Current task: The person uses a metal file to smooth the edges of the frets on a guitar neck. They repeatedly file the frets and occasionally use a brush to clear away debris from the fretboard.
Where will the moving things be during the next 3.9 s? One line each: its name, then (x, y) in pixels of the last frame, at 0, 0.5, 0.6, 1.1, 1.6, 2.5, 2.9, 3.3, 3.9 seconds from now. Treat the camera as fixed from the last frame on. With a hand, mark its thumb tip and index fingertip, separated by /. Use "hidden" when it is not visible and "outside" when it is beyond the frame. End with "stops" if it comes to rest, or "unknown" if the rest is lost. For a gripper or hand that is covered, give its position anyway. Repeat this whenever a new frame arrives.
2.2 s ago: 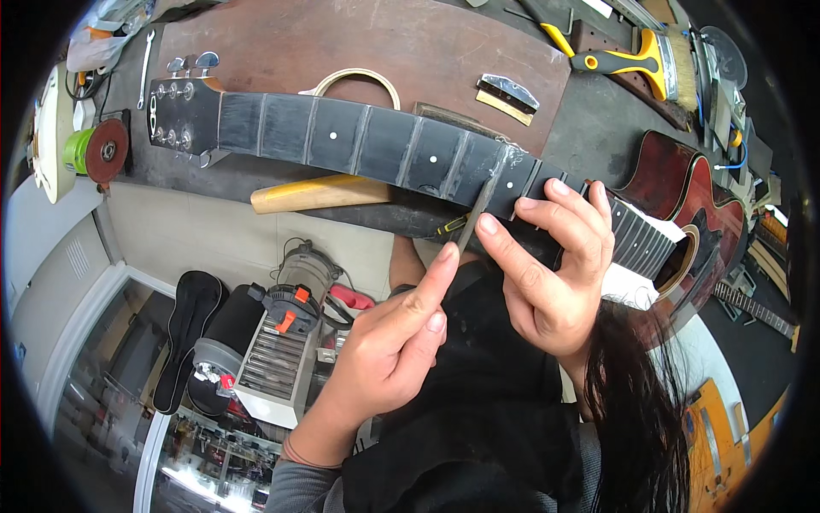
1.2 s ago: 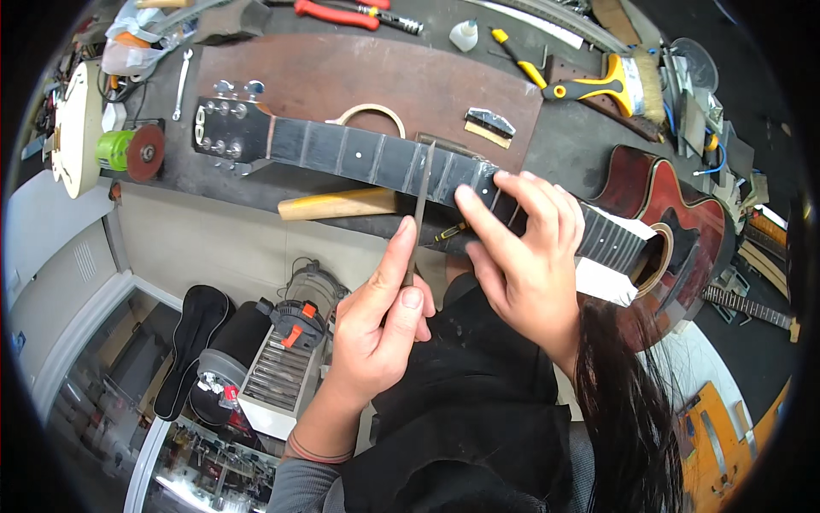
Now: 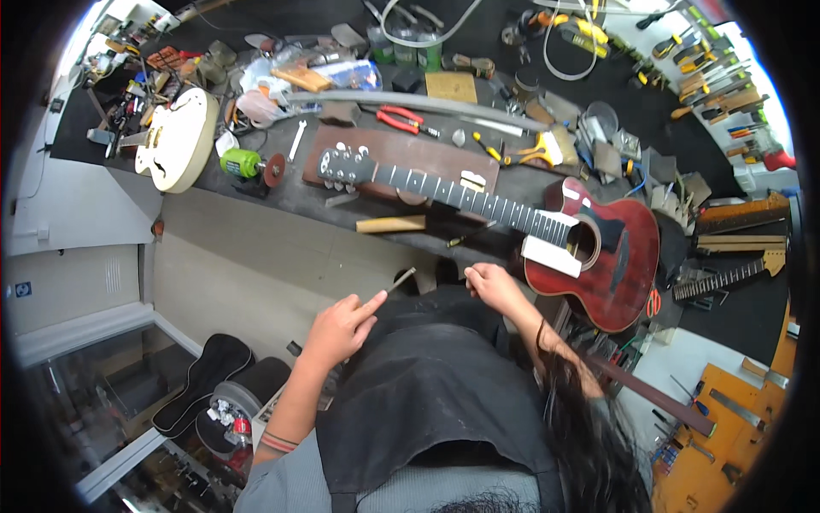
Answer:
metal file with yellow-black handle: (395, 285) (371, 267) (372, 271) (363, 300) (361, 308) (342, 288) (375, 146) (416, 144) (406, 141)
left hand: (373, 319)/(385, 291) (356, 310)/(370, 292) (353, 310)/(367, 295) (346, 328)/(361, 314) (345, 333)/(357, 323) (321, 302)/(320, 288) (357, 155)/(363, 134) (390, 145)/(401, 136) (381, 149)/(394, 135)
right hand: (467, 272)/(471, 283) (482, 283)/(499, 264) (483, 280)/(500, 262) (484, 282)/(498, 268) (487, 279)/(497, 264) (467, 259)/(490, 249) (461, 262)/(472, 259) (434, 262)/(439, 263) (501, 271)/(500, 266)

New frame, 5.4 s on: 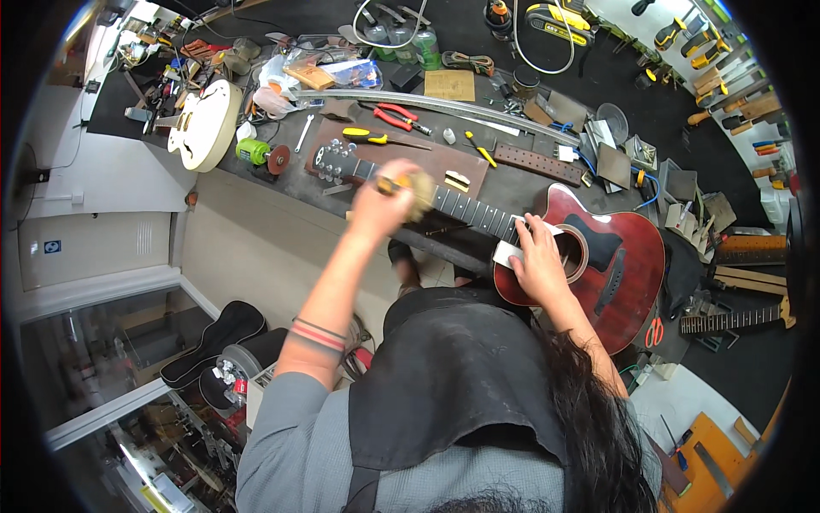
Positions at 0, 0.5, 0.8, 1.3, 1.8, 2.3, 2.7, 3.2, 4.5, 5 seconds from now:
slim double-ended fret file: (442, 231) (442, 231) (442, 231) (442, 231) (442, 231) (436, 235) (402, 269) (389, 285) (337, 288) (333, 266)
yellow-black paintbrush: (405, 189) (481, 212) (326, 152) (384, 175) (385, 128) (377, 127) stops
left hand: (405, 189)/(413, 170) (489, 221)/(493, 195) (334, 156)/(330, 135) (389, 176)/(388, 156) (378, 128)/(389, 116) (374, 132)/(380, 126) (392, 254)/(399, 251) (378, 278)/(387, 281) (332, 290)/(344, 285) (331, 275)/(337, 270)
right hand: (516, 258)/(521, 220) (526, 250)/(521, 221) (528, 249)/(521, 220) (527, 248)/(519, 219) (450, 250)/(447, 241) (446, 241)/(445, 235) (415, 277)/(409, 269) (440, 274)/(442, 267) (437, 259)/(429, 248) (457, 247)/(456, 239)

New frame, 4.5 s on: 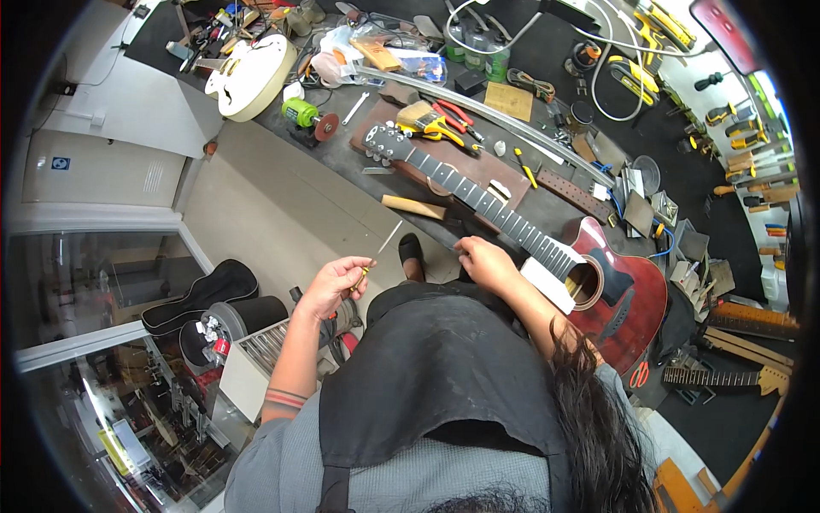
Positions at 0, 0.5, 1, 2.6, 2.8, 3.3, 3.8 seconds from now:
slim double-ended fret file: (368, 267) (364, 244) (377, 251) (397, 278) (400, 277) (405, 276) (404, 269)
small black wire brush: hidden (467, 234) (416, 259) (448, 270) (453, 265) (460, 263) (465, 260)
left hand: (361, 268)/(372, 266) (358, 252)/(364, 249) (375, 256)/(380, 257) (394, 283)/(397, 282) (395, 282)/(398, 280) (398, 279)/(401, 276) (399, 274)/(402, 272)
right hand: (465, 260)/(458, 248) (481, 254)/(483, 246) (428, 266)/(429, 275) (457, 275)/(458, 288) (464, 270)/(465, 285) (470, 269)/(474, 284) (474, 262)/(478, 278)

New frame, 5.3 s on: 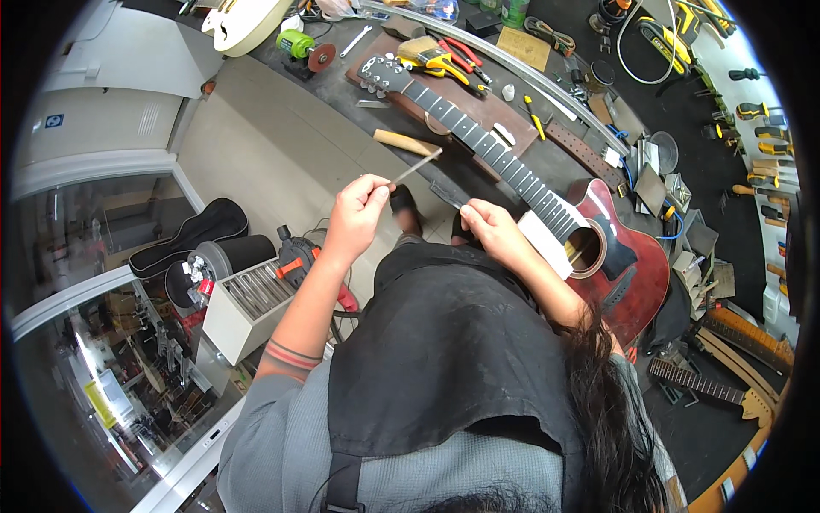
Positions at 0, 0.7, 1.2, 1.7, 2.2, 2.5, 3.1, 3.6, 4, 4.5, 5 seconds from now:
slim double-ended fret file: (391, 185) (380, 178) (402, 200) (369, 212) (390, 179) (435, 148) (477, 166) (477, 167) (482, 162) (480, 168) (453, 194)
small black wire brush: (451, 198) (448, 205) (467, 163) (460, 188) (460, 188) (460, 188) hidden hidden hidden hidden hidden
left hand: (389, 191)/(394, 191) (376, 184)/(387, 186) (395, 203)/(409, 203) (369, 199)/(380, 190) (391, 170)/(398, 164) (435, 151)/(439, 136) (464, 183)/(474, 165) (461, 183)/(472, 170) (463, 184)/(477, 165) (462, 184)/(476, 168) (439, 207)/(454, 188)
right hand: (460, 209)/(463, 225) (455, 216)/(459, 230) (480, 176)/(478, 187) (470, 210)/(472, 203) (483, 210)/(485, 198) (473, 222)/(474, 205) (496, 184)/(496, 164) stops

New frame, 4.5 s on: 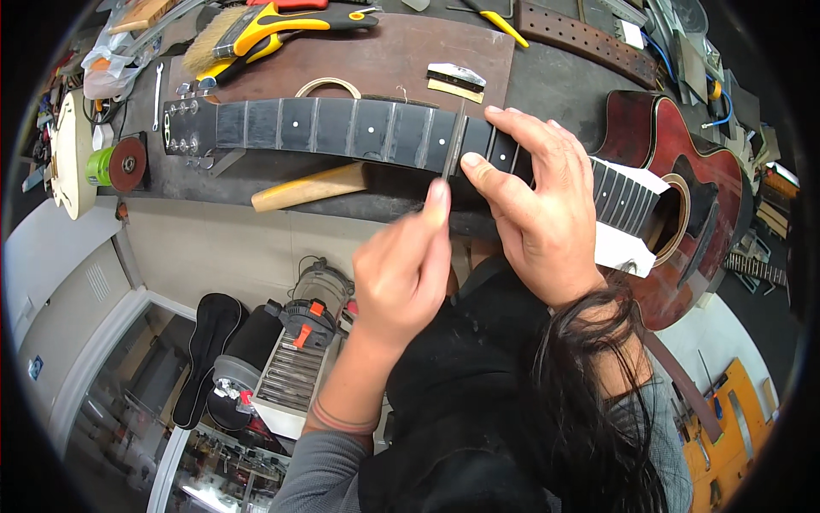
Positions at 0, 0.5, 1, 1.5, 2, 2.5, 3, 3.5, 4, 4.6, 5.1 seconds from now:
slim double-ended fret file: (446, 176) (426, 245) (443, 188) (454, 146) (435, 225) (441, 199) (454, 148) (430, 238) (439, 205) (447, 178) (433, 226)
left hand: (432, 222)/(441, 188) (416, 273)/(423, 244) (432, 236)/(439, 197) (439, 212)/(450, 161) (422, 255)/(431, 224) (425, 235)/(437, 204) (438, 214)/(446, 172) (418, 264)/(427, 239) (426, 246)/(437, 206) (435, 223)/(446, 185) (424, 256)/(435, 214)

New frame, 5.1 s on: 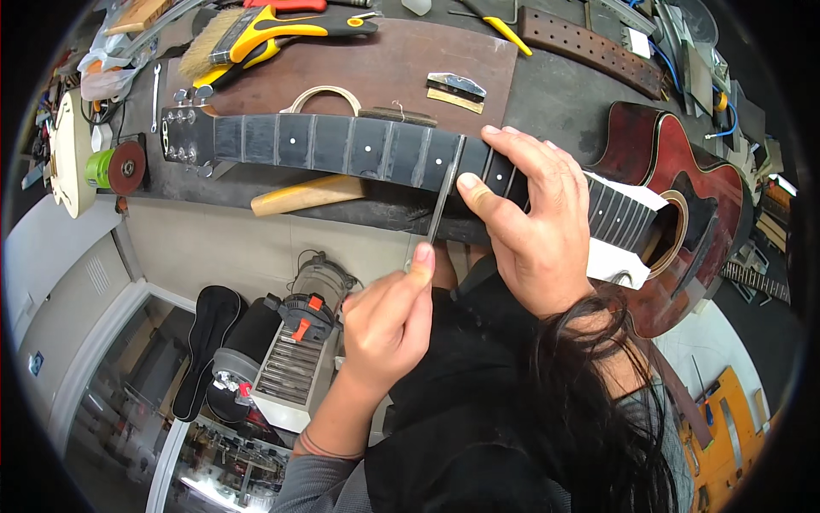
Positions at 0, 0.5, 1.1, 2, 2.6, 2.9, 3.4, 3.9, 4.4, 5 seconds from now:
slim double-ended fret file: (432, 236) (454, 155) (431, 243) (420, 263) (422, 214) (449, 238) (454, 199) (458, 188) (457, 200) (453, 205)
left hand: (422, 264)/(433, 225) (434, 222)/(447, 180) (419, 271)/(430, 234) (409, 287)/(417, 267) (432, 240)/(407, 188) (448, 261)/(431, 223) (443, 238)/(451, 202) (442, 242)/(455, 202) (441, 249)/(457, 212) (439, 249)/(454, 216)
right hand: (492, 205)/(468, 182) (486, 208)/(469, 181) (494, 205)/(470, 181) (491, 203)/(469, 179) (493, 202)/(477, 173) (511, 210)/(492, 182) (509, 220)/(479, 183) (504, 218)/(472, 181) (507, 213)/(474, 175) (514, 211)/(472, 175)

